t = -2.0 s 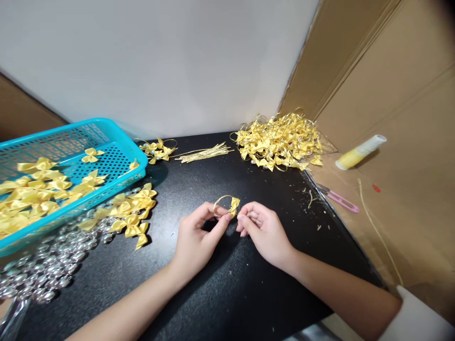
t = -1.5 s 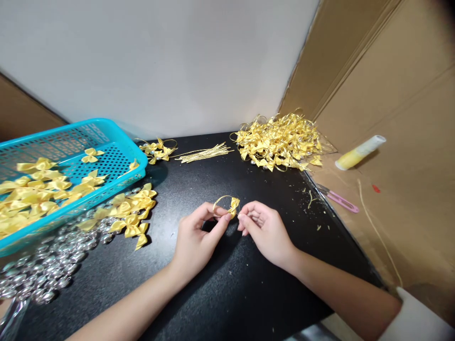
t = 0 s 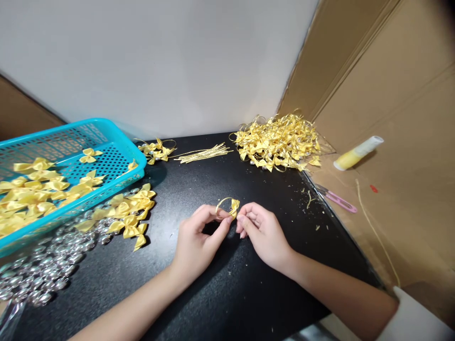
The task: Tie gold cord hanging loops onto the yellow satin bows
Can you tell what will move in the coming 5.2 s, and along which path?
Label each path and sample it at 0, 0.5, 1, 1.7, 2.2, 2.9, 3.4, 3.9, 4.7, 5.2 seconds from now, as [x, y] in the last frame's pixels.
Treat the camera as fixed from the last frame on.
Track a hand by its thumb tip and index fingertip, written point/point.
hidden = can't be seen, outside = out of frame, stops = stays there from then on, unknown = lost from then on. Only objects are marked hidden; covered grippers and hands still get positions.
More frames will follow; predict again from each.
gold cord: [223, 200] [224, 201] [225, 197] [226, 199] [224, 200] [224, 221] [223, 204] [220, 207] stops

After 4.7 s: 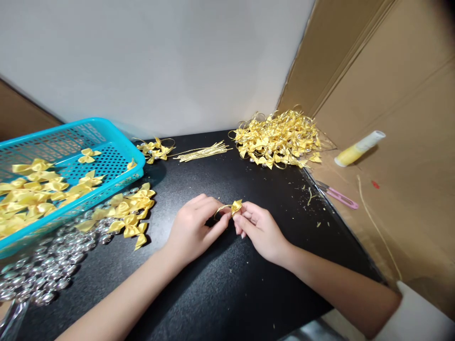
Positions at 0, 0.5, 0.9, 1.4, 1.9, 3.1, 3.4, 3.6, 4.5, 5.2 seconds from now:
gold cord: [222, 207] [221, 207] [221, 210] [223, 211] [221, 212] [222, 208] [222, 209] [222, 209] [221, 198] [226, 206]

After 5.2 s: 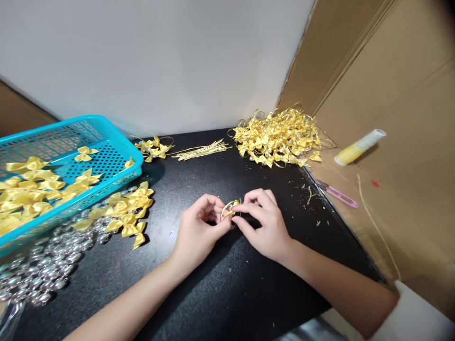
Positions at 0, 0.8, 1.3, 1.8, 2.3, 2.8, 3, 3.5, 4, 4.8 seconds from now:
yellow satin bow with small silver bell: [233, 208] [233, 210] [233, 208] [235, 215] [233, 211] [232, 211] [230, 210] [225, 203] [223, 203] [227, 210]
gold cord: [226, 206] [225, 203] [224, 196] [226, 197] [223, 195] [223, 198] [224, 200] [231, 206] [250, 196] [249, 204]
left hand: [232, 216]/[222, 213] [233, 217]/[217, 210] [230, 215]/[214, 207] [232, 218]/[219, 209] [230, 215]/[214, 206] [231, 215]/[211, 207] [229, 215]/[211, 209] [223, 209]/[206, 205] [221, 208]/[204, 204] [223, 207]/[222, 209]
right hand: [237, 214]/[234, 214] [237, 216]/[236, 212] [242, 212]/[230, 217] [237, 220]/[233, 226] [248, 210]/[244, 217] [237, 216]/[237, 221] [242, 213]/[240, 219] [264, 206]/[264, 212] [297, 183]/[297, 181] [282, 186]/[280, 186]

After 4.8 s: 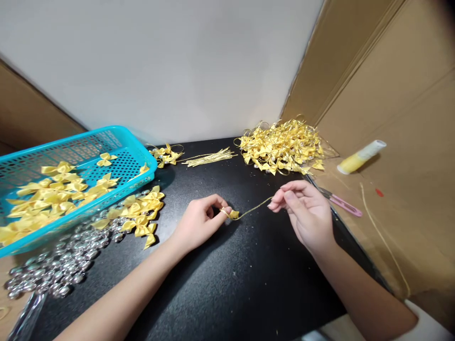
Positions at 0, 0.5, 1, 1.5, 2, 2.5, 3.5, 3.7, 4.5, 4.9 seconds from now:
yellow satin bow with small silver bell: [232, 214] [234, 210] [234, 213] [232, 213] [230, 219] [238, 242] [243, 234] [244, 236] [247, 222] [248, 225]
gold cord: [254, 208] [254, 209] [252, 221] [247, 221] [240, 212] [243, 217] [242, 239] [243, 244] [254, 237] [257, 245]
left hand: [228, 211]/[227, 214] [224, 230]/[230, 224] [231, 210]/[224, 212] [226, 210]/[226, 201] [221, 195]/[232, 199] [249, 227]/[253, 236] [243, 227]/[249, 236] [247, 230]/[252, 237] [234, 230]/[243, 220] [247, 231]/[249, 219]
right hand: [284, 192]/[283, 192] [283, 199]/[279, 199] [273, 217]/[271, 220] [264, 223]/[264, 225] [250, 222]/[247, 228] [244, 215]/[242, 215] [241, 217]/[232, 216] [242, 219]/[241, 224] [256, 217]/[259, 221] [257, 225]/[260, 231]

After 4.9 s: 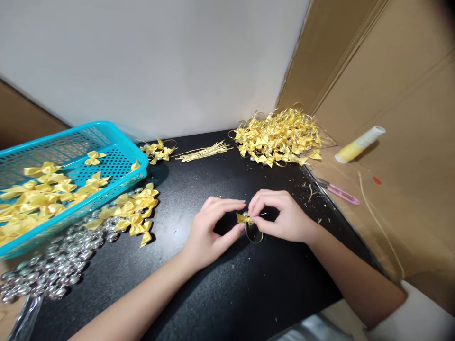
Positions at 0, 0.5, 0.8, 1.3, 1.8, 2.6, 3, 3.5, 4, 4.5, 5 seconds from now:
yellow satin bow with small silver bell: [245, 219] [247, 219] [246, 220] [249, 214] [246, 209] [240, 206] [240, 203] [238, 203] [237, 202] stops
gold cord: [254, 239] [255, 238] [256, 237] [256, 208] [251, 216] [248, 214] [248, 216] [243, 228] [239, 233] [236, 237] [239, 226]
left hand: [244, 225]/[245, 212] [244, 223]/[247, 218] [250, 221]/[252, 223] [246, 217]/[247, 213] [240, 213]/[243, 210] [239, 212]/[240, 216] [238, 210]/[237, 216] [237, 208]/[234, 217] [235, 207]/[230, 220] [235, 207]/[233, 217] [236, 206]/[230, 221]
right hand: [254, 219]/[257, 224] [257, 217]/[258, 223] [256, 216]/[259, 222] [269, 197]/[273, 201] [259, 205]/[267, 204] [264, 208]/[269, 210] [263, 213]/[270, 213] [254, 237]/[261, 233] [249, 246]/[256, 238] [246, 248]/[253, 241] [252, 229]/[258, 227]

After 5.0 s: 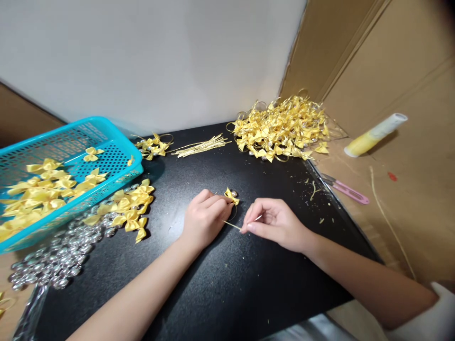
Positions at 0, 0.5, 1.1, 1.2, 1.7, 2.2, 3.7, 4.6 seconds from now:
yellow satin bow with small silver bell: [232, 197] [232, 197] [226, 201] [225, 205] [232, 220] [229, 221] [233, 201] [234, 199]
gold cord: [232, 225] [234, 233] [237, 235] [238, 237] [223, 240] [232, 241] [236, 212] [236, 208]
left hand: [231, 204]/[225, 219] [229, 210]/[223, 217] [236, 222]/[232, 225] [236, 223]/[234, 225] [230, 228]/[228, 224] [224, 227]/[226, 226] [235, 214]/[230, 228] [236, 212]/[229, 229]
right hand: [244, 230]/[251, 227] [247, 261]/[249, 259] [235, 213]/[231, 212] [234, 214]/[230, 212] [234, 221]/[232, 219] [233, 227]/[236, 224] [242, 203]/[242, 208] [242, 205]/[241, 206]

